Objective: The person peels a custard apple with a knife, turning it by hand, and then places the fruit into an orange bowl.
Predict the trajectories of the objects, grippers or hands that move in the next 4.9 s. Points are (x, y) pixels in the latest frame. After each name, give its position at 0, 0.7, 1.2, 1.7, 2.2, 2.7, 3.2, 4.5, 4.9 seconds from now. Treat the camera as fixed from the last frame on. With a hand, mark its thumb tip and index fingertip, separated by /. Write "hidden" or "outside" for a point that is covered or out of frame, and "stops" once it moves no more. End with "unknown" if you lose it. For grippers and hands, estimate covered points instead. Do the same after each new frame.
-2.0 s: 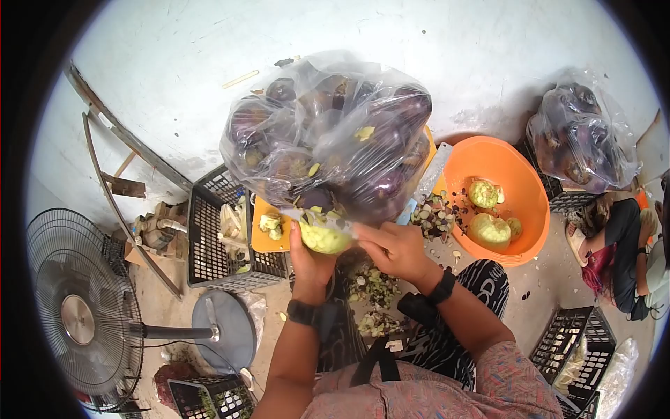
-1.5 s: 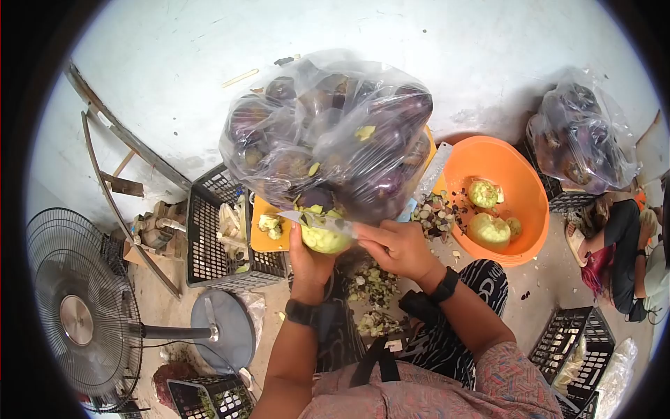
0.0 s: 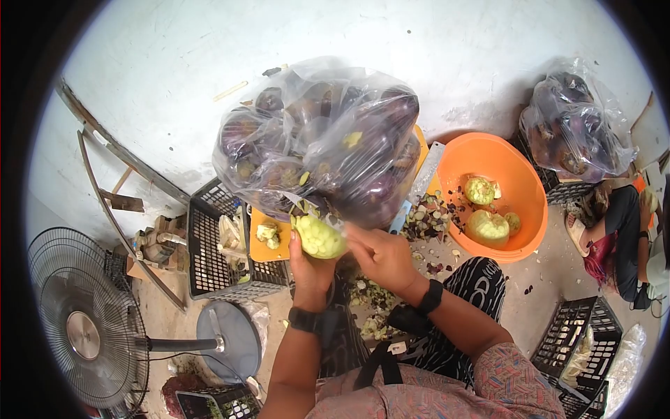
pale green peeled custard apple: (320, 237) (321, 233) (315, 234) (309, 246) (312, 238) (315, 238) (309, 238) (317, 236) (317, 237)
pointed steel paring knife: (322, 215) (348, 222) (358, 229) (370, 239) (357, 241) (341, 219) (372, 278) (322, 239) (321, 235)
left hand: (287, 231)/(313, 215) (285, 231)/(312, 213) (277, 232)/(310, 214) (268, 238)/(302, 218) (275, 234)/(303, 218) (278, 233)/(305, 217) (278, 235)/(300, 217) (315, 236)/(294, 217) (317, 235)/(296, 216)
right hand: (350, 243)/(348, 226) (370, 250)/(369, 236) (390, 259)/(388, 240) (397, 278)/(398, 254) (381, 269)/(380, 248) (365, 252)/(351, 253) (396, 304)/(387, 309) (366, 267)/(347, 251) (368, 263)/(348, 249)

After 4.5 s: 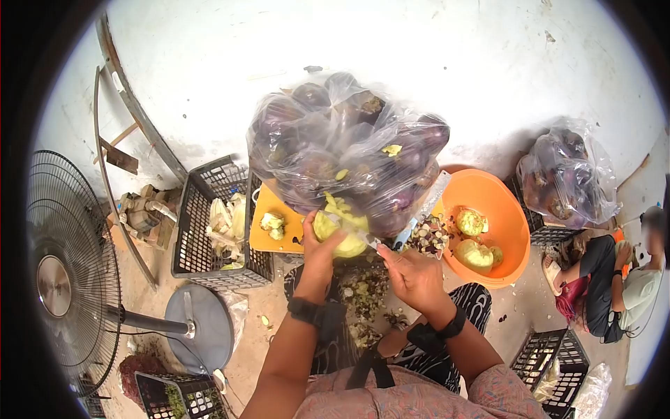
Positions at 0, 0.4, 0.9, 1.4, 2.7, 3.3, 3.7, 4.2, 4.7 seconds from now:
pointed steel paring knife: (356, 233) (357, 228) (347, 218) (355, 220) (375, 225) (367, 232) (364, 230) (352, 215) (360, 222)
right hand: (391, 265)/(380, 247) (394, 262)/(382, 245) (379, 253)/(368, 232) (388, 256)/(380, 238) (400, 256)/(393, 240) (393, 268)/(389, 252) (390, 269)/(385, 252) (375, 254)/(371, 236) (385, 260)/(380, 242)

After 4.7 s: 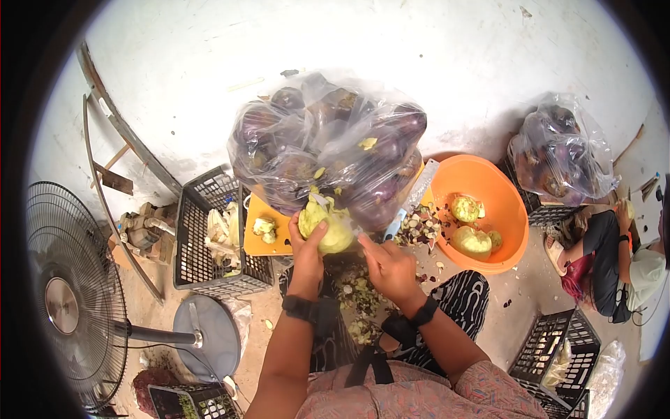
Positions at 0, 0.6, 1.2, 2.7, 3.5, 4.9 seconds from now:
left hand: (321, 222)/(306, 209) (322, 222)/(305, 209) (320, 221)/(305, 209) (306, 219)/(310, 208) (298, 218)/(312, 208) (306, 224)/(299, 213)
right hand: (368, 254)/(360, 236) (354, 235)/(347, 216) (364, 239)/(358, 223) (370, 258)/(364, 242) (358, 246)/(353, 229) (349, 253)/(346, 236)

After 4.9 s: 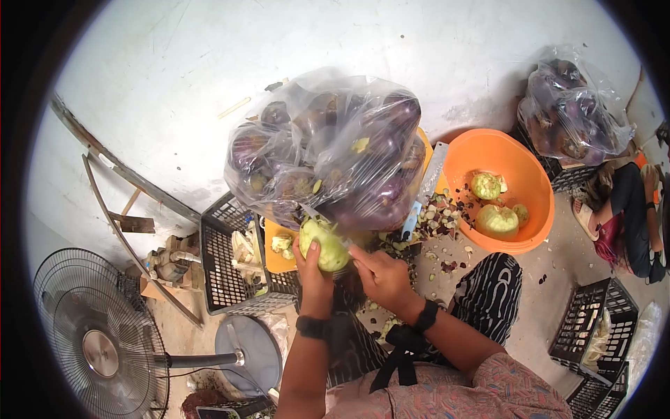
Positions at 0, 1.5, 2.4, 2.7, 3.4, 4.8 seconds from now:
pointed steel paring knife: (332, 231) (344, 246) (348, 236) (344, 243) (334, 234) (331, 238)
left hand: (313, 241)/(306, 230) (311, 243)/(306, 230) (314, 242)/(307, 230) (318, 242)/(306, 230) (313, 241)/(307, 228) (303, 243)/(320, 233)
right hand: (360, 264)/(353, 247) (373, 280)/(366, 265) (377, 266)/(371, 250) (377, 274)/(369, 259) (369, 262)/(359, 248) (367, 268)/(357, 252)

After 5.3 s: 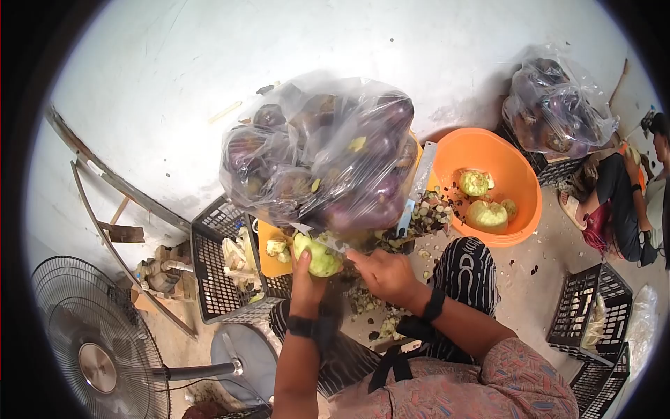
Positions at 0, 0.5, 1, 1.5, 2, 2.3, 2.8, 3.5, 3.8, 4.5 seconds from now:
pointed steel paring knife: (323, 240) (338, 230) (333, 251) (336, 252) (322, 246) (314, 241) (314, 237) (331, 241) (338, 230) (341, 252)
left hand: (304, 251)/(307, 236) (313, 254)/(303, 235) stops
right hand: (361, 267)/(350, 253) (359, 253)/(354, 236) (376, 273)/(358, 263) (378, 273)/(362, 264) (367, 269)/(348, 257) (356, 264)/(337, 250) (341, 258)/(329, 245) (362, 265)/(350, 251) (363, 252)/(355, 237) (376, 278)/(364, 267)

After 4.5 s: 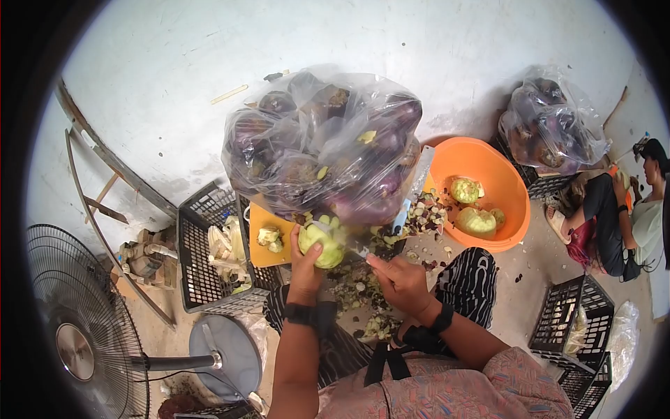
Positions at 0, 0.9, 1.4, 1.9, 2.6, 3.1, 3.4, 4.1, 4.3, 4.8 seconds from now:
pointed steel paring knife: (345, 241) (332, 222) (353, 225) (342, 244) (345, 227) (353, 247) (349, 247) (344, 245) (340, 240) (334, 224)
left hand: (319, 243)/(303, 222) (321, 245)/(304, 222) (303, 241)/(311, 222) (306, 243)/(315, 223) (324, 249)/(305, 227) (328, 248)/(304, 224) (343, 251)/(310, 220) (346, 251)/(312, 219) (347, 250)/(312, 219) (354, 255)/(317, 222)
right hand: (378, 270)/(368, 257) (361, 254)/(353, 238) (372, 251)/(370, 235) (369, 279)/(362, 261) (360, 255)/(358, 238) (387, 275)/(378, 262) (389, 271)/(375, 261) (388, 270)/(372, 259) (380, 264)/(365, 254) (364, 251)/(354, 234)

